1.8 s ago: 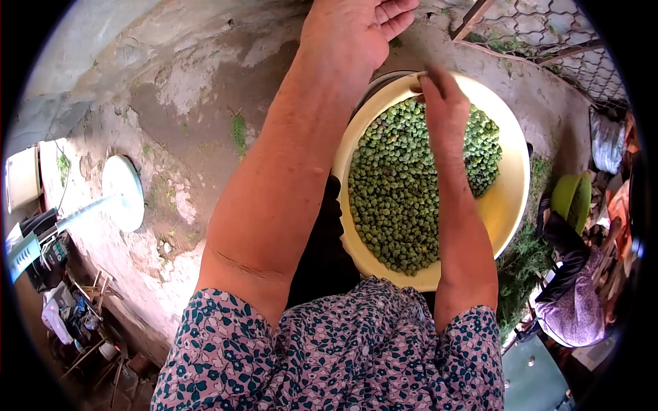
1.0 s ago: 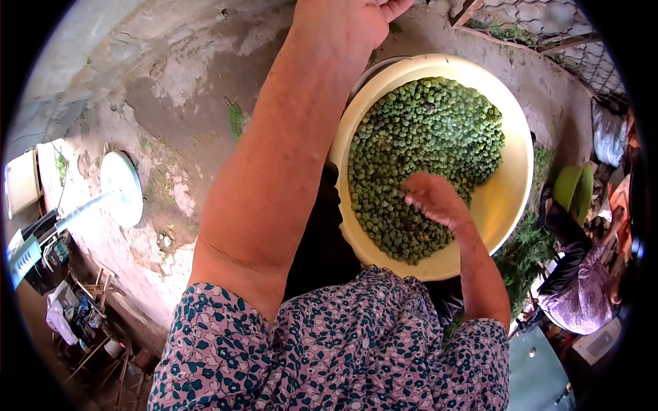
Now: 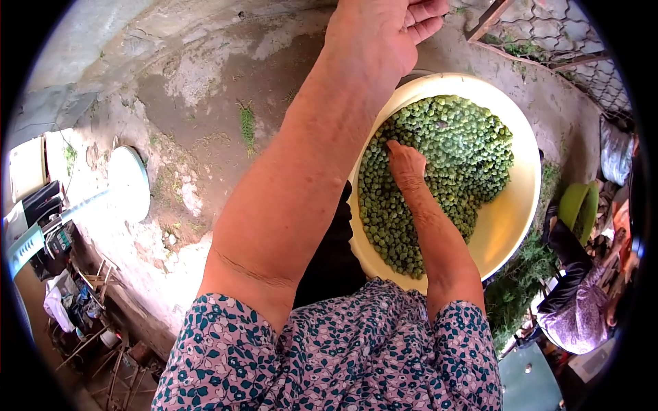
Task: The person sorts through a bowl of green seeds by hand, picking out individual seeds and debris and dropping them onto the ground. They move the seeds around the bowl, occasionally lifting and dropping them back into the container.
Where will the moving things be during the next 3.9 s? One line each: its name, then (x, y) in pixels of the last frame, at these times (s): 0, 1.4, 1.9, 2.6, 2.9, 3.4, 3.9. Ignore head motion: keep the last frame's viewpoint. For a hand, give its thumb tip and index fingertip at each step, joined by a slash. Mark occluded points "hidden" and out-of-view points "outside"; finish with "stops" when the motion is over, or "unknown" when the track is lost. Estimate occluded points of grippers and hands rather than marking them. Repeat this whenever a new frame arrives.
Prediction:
left hand: outside (449, 1)/(447, 4) (463, 107)/(459, 98) (371, 186)/(390, 167) (364, 183)/(385, 160) stops
right hand: (396, 151)/(391, 147) (427, 196)/(429, 188) (446, 243)/(449, 237) (499, 301)/(502, 298) (499, 300)/(505, 302) (495, 285)/(509, 291) (495, 285)/(511, 290)

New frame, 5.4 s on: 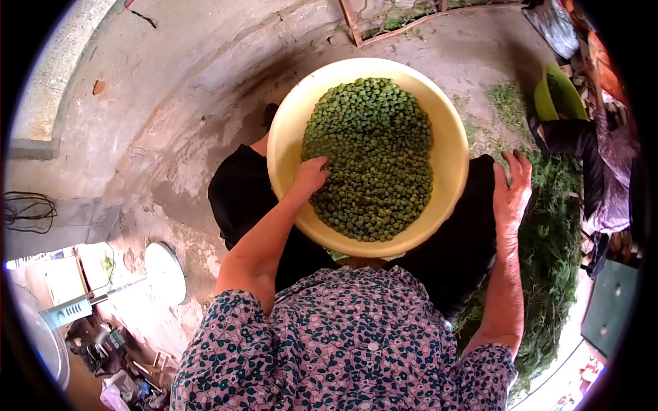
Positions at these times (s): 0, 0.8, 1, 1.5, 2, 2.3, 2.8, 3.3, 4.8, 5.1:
green seed with sprig: hidden hidden hidden hidden hidden hidden hidden hidden (380, 142) (411, 142)
left hand: (327, 171)/(324, 158) (370, 149)/(355, 137) (385, 158)/(373, 144) (396, 204)/(400, 191) (334, 157)/(324, 150) (350, 169)/(342, 157) (320, 160)/(317, 146) (345, 137)/(344, 129) (379, 136)/(380, 137) (406, 139)/(407, 140)
right hand: (499, 164)/(507, 152) (507, 112)/(507, 106) (500, 110)/(499, 105) (495, 110)/(492, 105) (490, 108)/(487, 103) (486, 107)/(483, 102) (484, 108)/(481, 102) (484, 108)/(481, 103) (446, 122)/(442, 112) (420, 144)/(415, 132)

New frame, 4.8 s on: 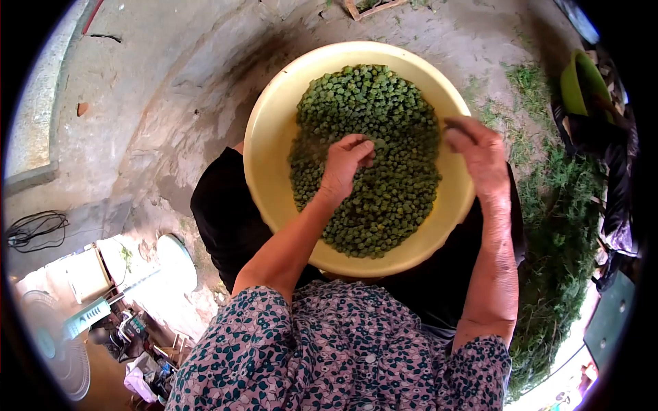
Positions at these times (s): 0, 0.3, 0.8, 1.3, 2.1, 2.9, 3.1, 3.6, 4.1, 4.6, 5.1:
green seed with sprig: (370, 149) (405, 156) (395, 156) (404, 159) (400, 160) (393, 166) (392, 168) (401, 174) hidden hidden hidden
left hand: (369, 142)/(371, 141) (397, 153)/(399, 153) (385, 152)/(387, 156) (398, 160)/(402, 161) (392, 163)/(395, 164) (389, 170)/(391, 173) (388, 168)/(392, 175) (388, 168)/(399, 175) (219, 117)/(226, 112) (198, 70)/(201, 72) (188, 60)/(189, 60)
right hand: (451, 134)/(448, 118) (416, 161)/(410, 143) (415, 164)/(409, 149) (408, 165)/(404, 151) (407, 166)/(403, 151) (405, 177)/(397, 161) (397, 177)/(391, 160) (416, 163)/(417, 157) (507, 133)/(511, 129) (335, 175)/(333, 166) (295, 169)/(293, 154)

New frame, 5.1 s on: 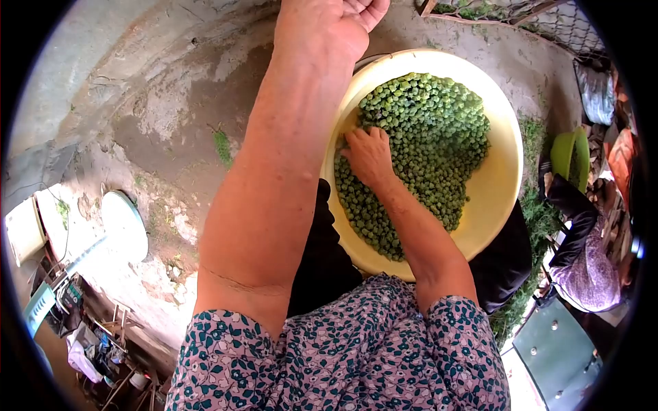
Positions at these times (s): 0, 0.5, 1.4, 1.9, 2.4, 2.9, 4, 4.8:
right hand: (346, 153)/(350, 136) (376, 170)/(382, 155) (377, 144)/(380, 123) (384, 143)/(387, 135) (380, 134)/(379, 126) (393, 137)/(392, 129) (353, 156)/(358, 137) (397, 142)/(407, 129)

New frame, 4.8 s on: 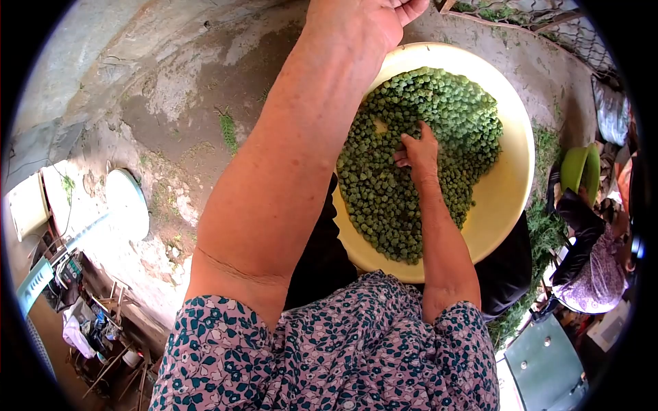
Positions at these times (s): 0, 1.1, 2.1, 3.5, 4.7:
left hand: outside outside outside outside (452, 119)/(459, 111)
right hand: (405, 137)/(416, 124) (370, 158)/(367, 146) (413, 130)/(410, 129) (405, 123)/(411, 122) (473, 134)/(472, 129)

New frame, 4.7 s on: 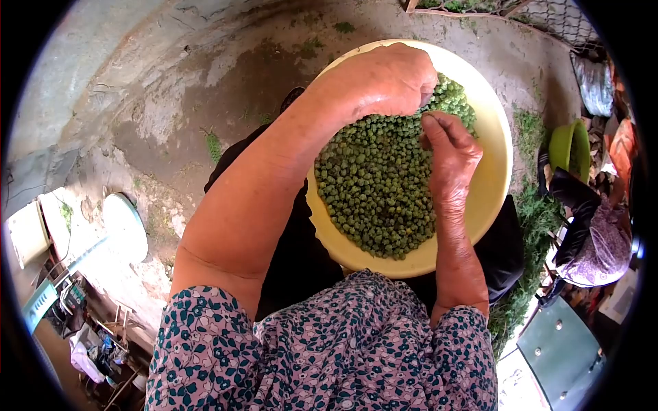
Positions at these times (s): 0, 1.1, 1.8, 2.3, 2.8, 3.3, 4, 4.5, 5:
small seed with thin twig: hidden hidden hidden (454, 182) (415, 242) (411, 237) hidden hidden hidden
left hand: (405, 106)/(413, 97) (396, 90)/(396, 80) (399, 97)/(389, 87) (427, 170)/(440, 147) (406, 246)/(405, 234) (392, 229)/(395, 221) (368, 219)/(369, 213) (372, 222)/(366, 214) (376, 224)/(371, 214)
right hand: (431, 118)/(430, 113) (412, 127)/(413, 128) (409, 125)/(412, 123) (451, 192)/(448, 190) (425, 248)/(422, 245) (415, 243)/(412, 238) (500, 233)/(494, 235) (444, 215)/(444, 208) (419, 215)/(420, 208)

